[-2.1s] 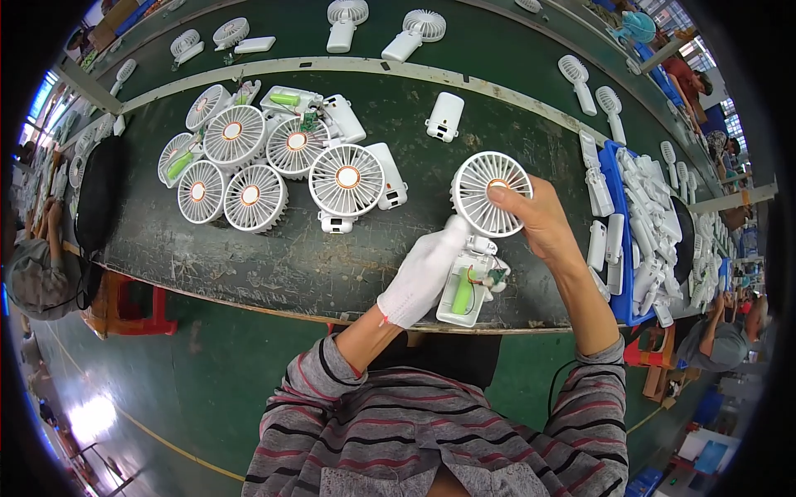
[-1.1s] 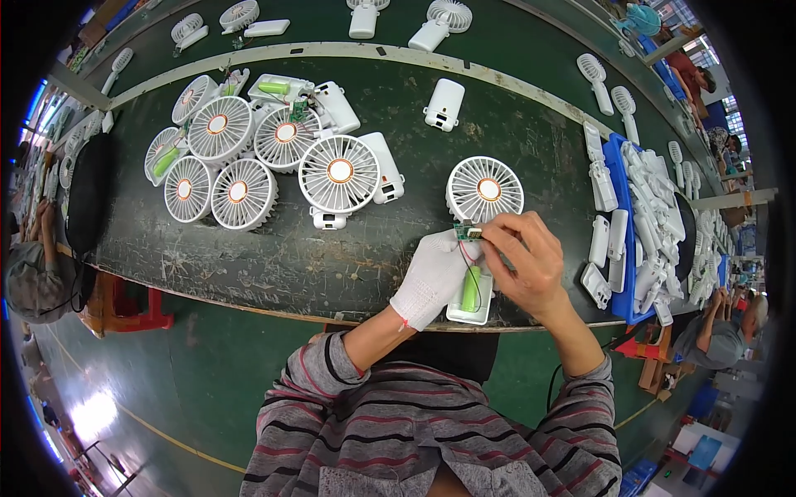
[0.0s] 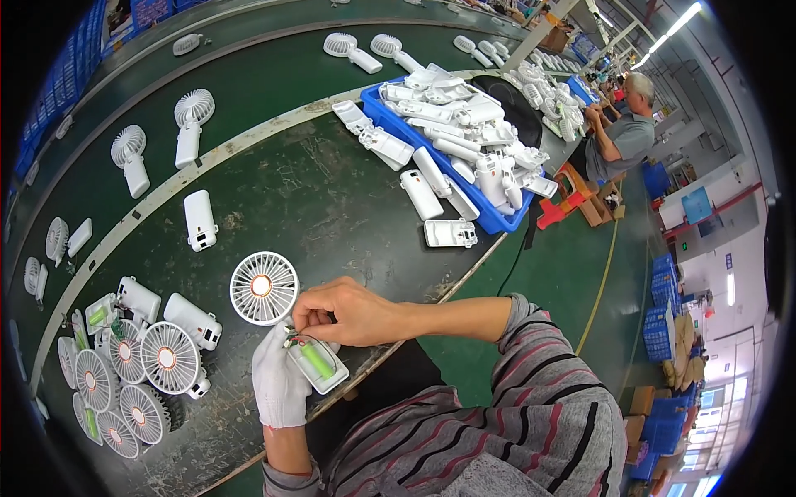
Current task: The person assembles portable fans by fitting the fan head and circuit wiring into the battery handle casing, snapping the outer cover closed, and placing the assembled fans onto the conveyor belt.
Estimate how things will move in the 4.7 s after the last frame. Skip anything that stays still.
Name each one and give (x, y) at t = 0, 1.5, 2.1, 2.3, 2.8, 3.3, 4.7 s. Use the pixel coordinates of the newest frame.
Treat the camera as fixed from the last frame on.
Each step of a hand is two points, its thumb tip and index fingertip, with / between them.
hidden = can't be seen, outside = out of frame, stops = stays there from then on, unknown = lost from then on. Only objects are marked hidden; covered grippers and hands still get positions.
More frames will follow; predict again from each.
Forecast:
white portable fan with battery handle: (274, 304) (270, 310) (270, 306) (273, 303) (261, 307) (252, 316) (247, 310)
white plastic handle cover: (449, 232) (449, 232) (449, 232) (449, 232) (449, 232) (449, 232) (355, 237)
left hand: (279, 323)/(299, 311) (285, 320)/(308, 310) (303, 334)/(317, 313) (309, 334)/(319, 313) (290, 316)/(307, 308) (283, 316)/(290, 307) (264, 318)/(276, 304)
right hand: (303, 335)/(304, 327) (321, 322)/(310, 320) (319, 324)/(314, 318) (314, 326)/(316, 320) (305, 323)/(309, 317) (313, 327)/(320, 323) (369, 256)/(370, 218)

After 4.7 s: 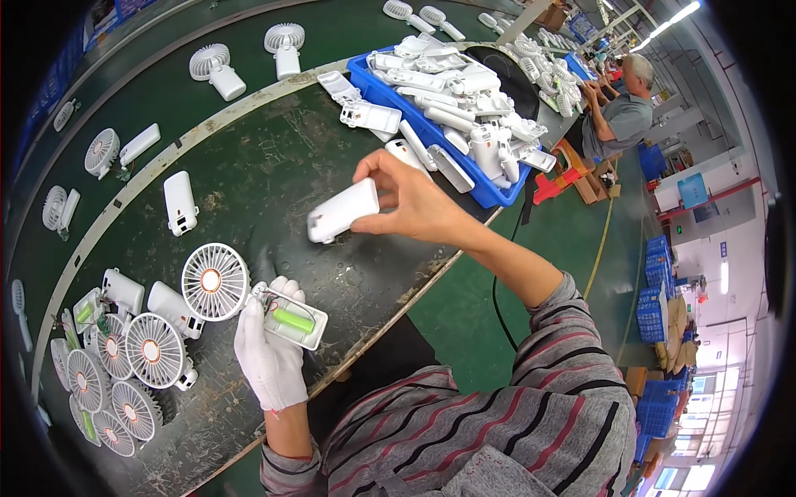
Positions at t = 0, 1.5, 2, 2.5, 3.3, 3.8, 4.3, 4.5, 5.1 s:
white portable fan with battery handle: (230, 292) (261, 256) (265, 268) (251, 157) (265, 37) stops
white portable fan with battery handle: (109, 152) (109, 152) (109, 152) (109, 152) (159, 109) (172, 63) (173, 261) (208, 270) (211, 253)
white plastic handle cover: (343, 210) (280, 294) (290, 314) (263, 179) hidden hidden hidden hidden hidden
left hand: (249, 300)/(262, 284) (283, 271)/(276, 253) (290, 306)/(279, 267) (265, 295)/(262, 268) (274, 299)/(276, 275) (255, 295)/(189, 285) (326, 305)/(298, 272) (282, 309)/(288, 275) (245, 312)/(270, 285)
right hand: (359, 230)/(359, 189) (318, 298)/(296, 263) (320, 334)/(324, 329) (288, 200)/(284, 184) (160, 113)/(176, 105) (203, 44)/(208, 27) (202, 254)/(186, 165) (243, 244)/(221, 137) (317, 174)/(293, 112)

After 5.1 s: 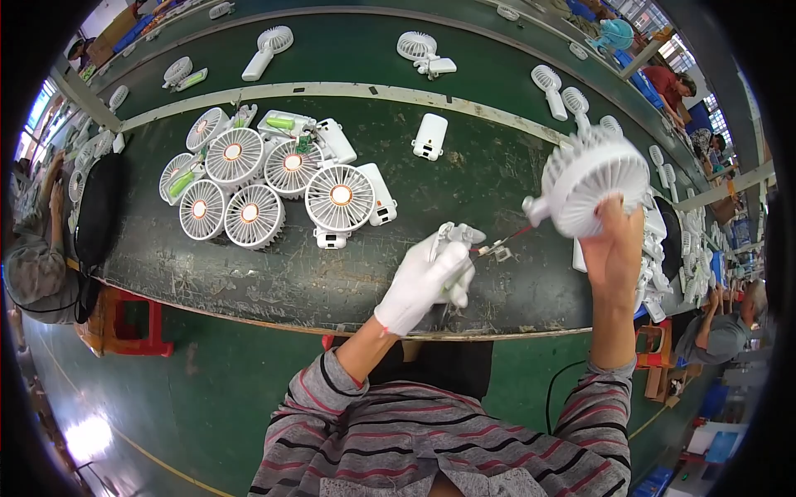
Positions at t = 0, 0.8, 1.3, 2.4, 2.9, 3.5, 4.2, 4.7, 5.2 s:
white portable fan with battery handle: (588, 189) (493, 226) (466, 225) (462, 234) (464, 238) (464, 239) (467, 242) (471, 245) (469, 253)
left hand: (463, 237)/(477, 239) (476, 279)/(493, 262) (462, 246)/(476, 261) (457, 253)/(476, 262) (458, 258)/(475, 266) (459, 264)/(475, 269) (464, 266)/(477, 268) (471, 273)/(481, 274) (472, 282)/(478, 282)
right hand: (598, 203)/(593, 164) (509, 203)/(495, 194) (493, 217)/(500, 185) (481, 265)/(480, 260) (486, 274)/(485, 268) (486, 277)/(484, 273) (498, 289)/(486, 274) (493, 287)/(484, 274) (478, 284)/(485, 278)

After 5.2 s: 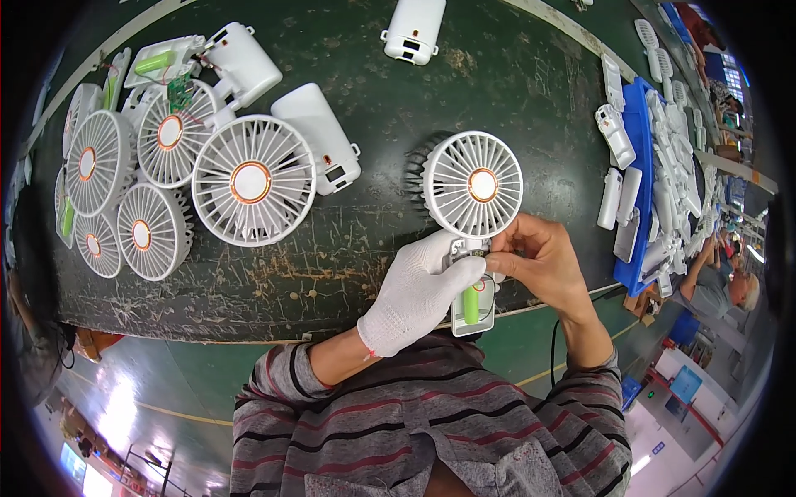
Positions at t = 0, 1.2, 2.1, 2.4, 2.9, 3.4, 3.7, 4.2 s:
white portable fan with battery handle: (473, 209) (403, 168) (428, 143) (430, 143) (423, 139) (424, 135) (428, 130) (446, 135)
white plastic handle cover: (614, 135) (617, 125) (542, 168) (542, 168) (544, 162) (536, 191) (519, 214) (491, 216)
left hand: (478, 263)/(485, 256) (447, 221)/(463, 212) (453, 195)/(462, 181) (456, 197)/(461, 180) (451, 184)/(467, 181) (468, 199)/(480, 182) (457, 171)/(476, 166) (484, 190)/(488, 170)
right hand: (485, 259)/(494, 250) (574, 146)/(590, 124) (475, 230)/(485, 230) (480, 216)/(495, 213) (543, 192)/(554, 161) (535, 217)/(553, 174) (513, 245)/(538, 194) (483, 247)/(504, 200)

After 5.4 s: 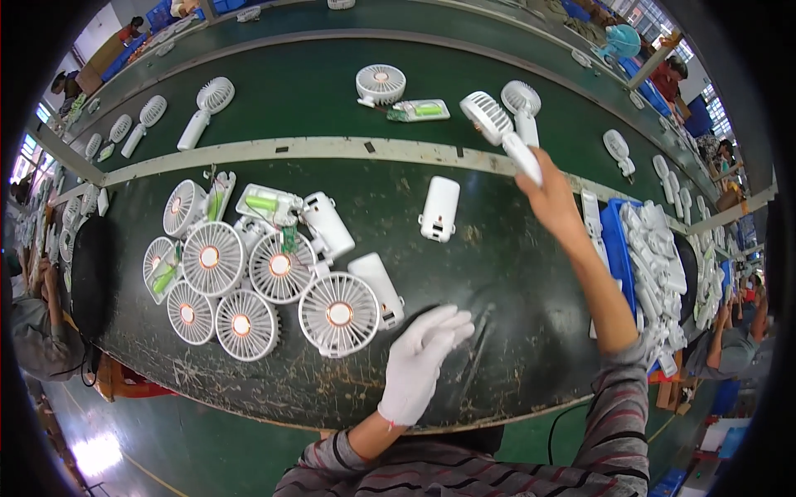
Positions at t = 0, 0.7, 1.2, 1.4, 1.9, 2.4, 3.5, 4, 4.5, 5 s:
white portable fan with battery handle: (498, 129) (511, 85) stops
white portable fan with battery handle: (387, 91) (400, 97) (566, 143) (584, 366) (616, 329) (631, 359) (532, 377) (505, 374) (483, 358) (475, 356)
left hand: (449, 333)/(453, 311) (473, 348)/(481, 327) (478, 337)/(401, 275) (488, 344)/(435, 288) (475, 374)/(473, 347) (451, 375)/(481, 359) (491, 402)/(512, 374) (494, 371)/(505, 384) (470, 357)/(493, 361) (471, 359)/(488, 357)
right hand: (522, 179)/(531, 150) (402, 96)/(412, 87) (574, 119)/(555, 88) (595, 272)/(570, 206) (620, 311)/(599, 247) (624, 374)/(627, 292) (544, 344)/(540, 301) (508, 346)/(511, 307) (495, 382)/(502, 367) (492, 392)/(494, 387)

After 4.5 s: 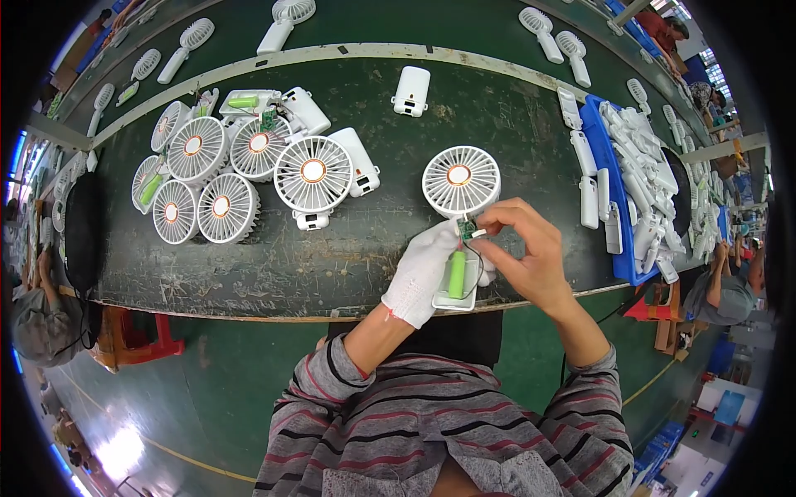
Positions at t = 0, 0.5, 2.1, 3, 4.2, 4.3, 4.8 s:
white portable fan with battery handle: (460, 203) (453, 206) (459, 214) (455, 218) (448, 206) (451, 205) (432, 201)
left hand: (451, 227)/(477, 232) (453, 228)/(471, 227) (451, 233)/(465, 234) (465, 257)/(474, 252) (456, 226)/(467, 227) (458, 227)/(469, 229) (446, 220)/(462, 220)
right hand: (480, 244)/(484, 222) (480, 262)/(480, 253) (487, 253)/(479, 248) (472, 254)/(478, 252) (477, 245)/(488, 243) (480, 246)/(490, 241) (511, 186)/(517, 175)

